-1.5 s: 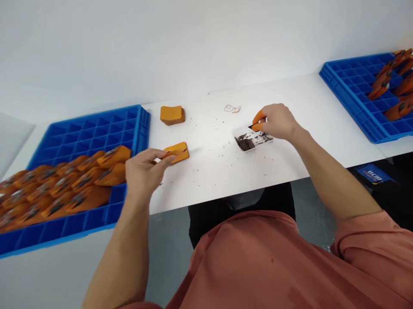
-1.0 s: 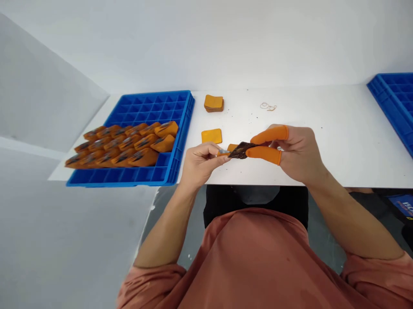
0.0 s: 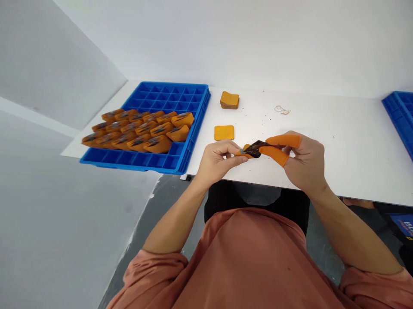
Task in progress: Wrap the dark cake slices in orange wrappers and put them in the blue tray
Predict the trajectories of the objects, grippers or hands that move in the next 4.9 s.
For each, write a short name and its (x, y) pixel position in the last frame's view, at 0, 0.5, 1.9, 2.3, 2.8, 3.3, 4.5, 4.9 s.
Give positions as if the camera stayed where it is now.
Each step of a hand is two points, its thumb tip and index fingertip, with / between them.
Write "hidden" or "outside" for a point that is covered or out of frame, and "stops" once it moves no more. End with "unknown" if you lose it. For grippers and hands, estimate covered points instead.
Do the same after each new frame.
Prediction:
orange wrapper: (247, 151) (248, 153) (247, 161) (242, 160) (242, 163) (243, 164) (180, 133) (179, 133)
dark cake slice: (256, 149) (254, 147) (247, 161) (242, 160) (242, 163) hidden hidden hidden
left hand: (252, 159)/(242, 160) (250, 157)/(243, 158) (244, 163)/(245, 162) (239, 165)/(237, 158) (242, 165)/(242, 163) (238, 161)/(238, 164) (175, 130)/(179, 132) (191, 140)/(180, 121)
right hand: (260, 146)/(264, 146) (261, 147)/(264, 147) (256, 159)/(252, 162) (254, 158)/(252, 159) (255, 161)/(251, 163) (252, 164)/(250, 164) (263, 163)/(260, 163) (272, 162)/(270, 162)

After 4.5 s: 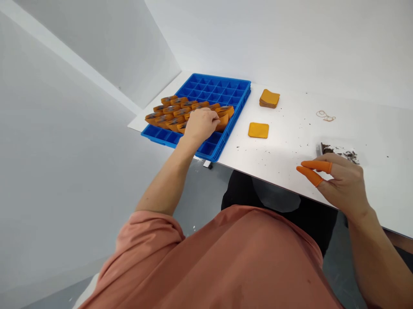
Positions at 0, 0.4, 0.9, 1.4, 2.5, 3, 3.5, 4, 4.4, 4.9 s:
orange wrapper: (259, 130) (259, 130) (259, 130) (259, 130) (259, 130) (259, 130) (258, 129) (260, 129) (269, 132) (286, 149)
dark cake slice: hidden hidden hidden hidden hidden (342, 158) (358, 157) (358, 157) (362, 156) (307, 151)
left hand: (217, 120)/(219, 123) (229, 132)/(223, 112) (238, 151)/(244, 130) (248, 155)/(255, 139) (250, 156)/(251, 147) (260, 139)/(258, 132) (260, 137)/(255, 132) (259, 131)/(256, 136) (265, 132)/(259, 136) (287, 158)/(269, 157)
right hand: (302, 167)/(300, 167) (312, 168)/(311, 168) (342, 154)/(341, 151) (332, 156)/(333, 153) (350, 162)/(342, 158) (355, 162)/(346, 159) (363, 158)/(364, 156) (362, 160)/(365, 157) (364, 161)/(376, 157) (310, 153)/(316, 152)

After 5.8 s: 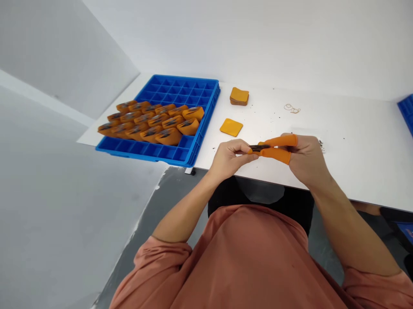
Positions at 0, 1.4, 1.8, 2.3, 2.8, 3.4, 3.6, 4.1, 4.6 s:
orange wrapper: (257, 151) (256, 153) (257, 156) (254, 161) (187, 127) (190, 126) stops
dark cake slice: (257, 148) (256, 152) (256, 159) hidden hidden hidden hidden hidden hidden
left hand: (260, 157)/(248, 158) (248, 157)/(245, 151) (254, 160)/(253, 153) (254, 163)/(252, 164) (181, 121)/(181, 125) (187, 122)/(191, 126) (188, 124)/(191, 128) (207, 139)/(197, 116) (212, 140)/(204, 120)
right hand: (260, 150)/(263, 147) (266, 150)/(265, 152) (267, 153)/(263, 154) (261, 159)/(256, 162) (265, 159)/(266, 160) (270, 160)/(270, 160) (271, 160)/(271, 160) (291, 157)/(292, 155) (316, 141)/(314, 140)

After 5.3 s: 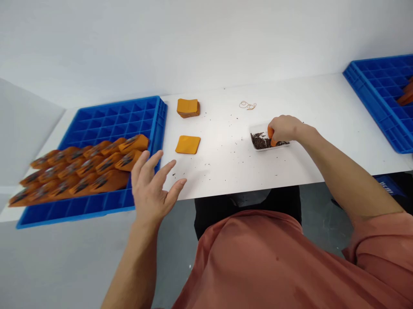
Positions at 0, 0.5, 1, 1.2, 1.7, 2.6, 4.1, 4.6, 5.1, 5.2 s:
orange wrapper: (188, 145) (191, 144) (193, 143) (191, 142) (199, 163) (197, 172) (199, 181) (200, 187) (196, 191) (178, 189)
dark cake slice: (277, 142) (277, 137) (274, 130) (274, 129) (207, 162) (201, 158) (201, 179) (202, 186) hidden hidden
left hand: (184, 178)/(180, 161) (190, 154)/(196, 147) (190, 143)/(193, 147) (187, 142)/(191, 146) (206, 168)/(193, 178) (198, 175)/(204, 173) (192, 190)/(191, 179) (201, 189)/(202, 185) (200, 191)/(203, 190) (173, 190)/(179, 190)
right hand: (276, 143)/(272, 141) (274, 138)/(275, 131) (271, 132)/(272, 127) (271, 131)/(274, 123) (204, 167)/(208, 158) (203, 173)/(211, 163) (212, 174)/(208, 174) (208, 183)/(203, 186) (206, 186)/(199, 189) (207, 185)/(200, 183)

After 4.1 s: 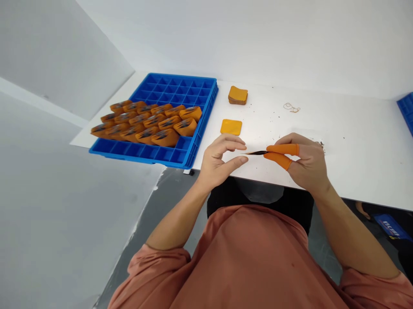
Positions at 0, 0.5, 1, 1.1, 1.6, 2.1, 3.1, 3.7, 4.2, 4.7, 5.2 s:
orange wrapper: (256, 154) (253, 160) (244, 163) (230, 156) (179, 137) stops
left hand: (250, 159)/(247, 151) (253, 161)/(252, 160) (248, 164)/(247, 166) (227, 155)/(228, 159) (176, 135)/(179, 138) (177, 133)/(182, 136) (179, 137)/(181, 138) (188, 142)/(184, 134) (226, 161)/(228, 156) (227, 162)/(227, 157) (228, 164)/(228, 160)
right hand: (267, 151)/(264, 150) (259, 158)/(255, 160) (254, 162)/(248, 162) (254, 162)/(250, 158) (261, 160)/(261, 157) (267, 161)/(266, 158) (277, 161)/(275, 159) (319, 146)/(322, 141) (305, 146)/(295, 139) (303, 145)/(299, 142) (305, 151)/(302, 145)

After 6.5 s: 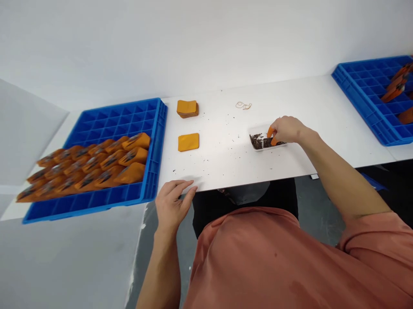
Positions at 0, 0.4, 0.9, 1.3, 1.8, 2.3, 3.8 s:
orange wrapper: (188, 142) (188, 142) (189, 142) (190, 140) (188, 140) (193, 139) (230, 118)
dark cake slice: hidden (275, 141) (272, 139) (263, 119) (260, 109) (259, 111) (233, 112)
left hand: (194, 185)/(193, 182) (187, 183)/(186, 180) (191, 151)/(190, 141) (191, 142)/(193, 145) (186, 141)/(186, 144) (191, 144)/(193, 149) (232, 124)/(230, 129)
right hand: (276, 141)/(269, 140) (274, 141)/(270, 138) (275, 140)/(274, 137) (263, 117)/(267, 114) (262, 109)/(267, 104) (263, 110)/(267, 104) (238, 116)/(240, 117)

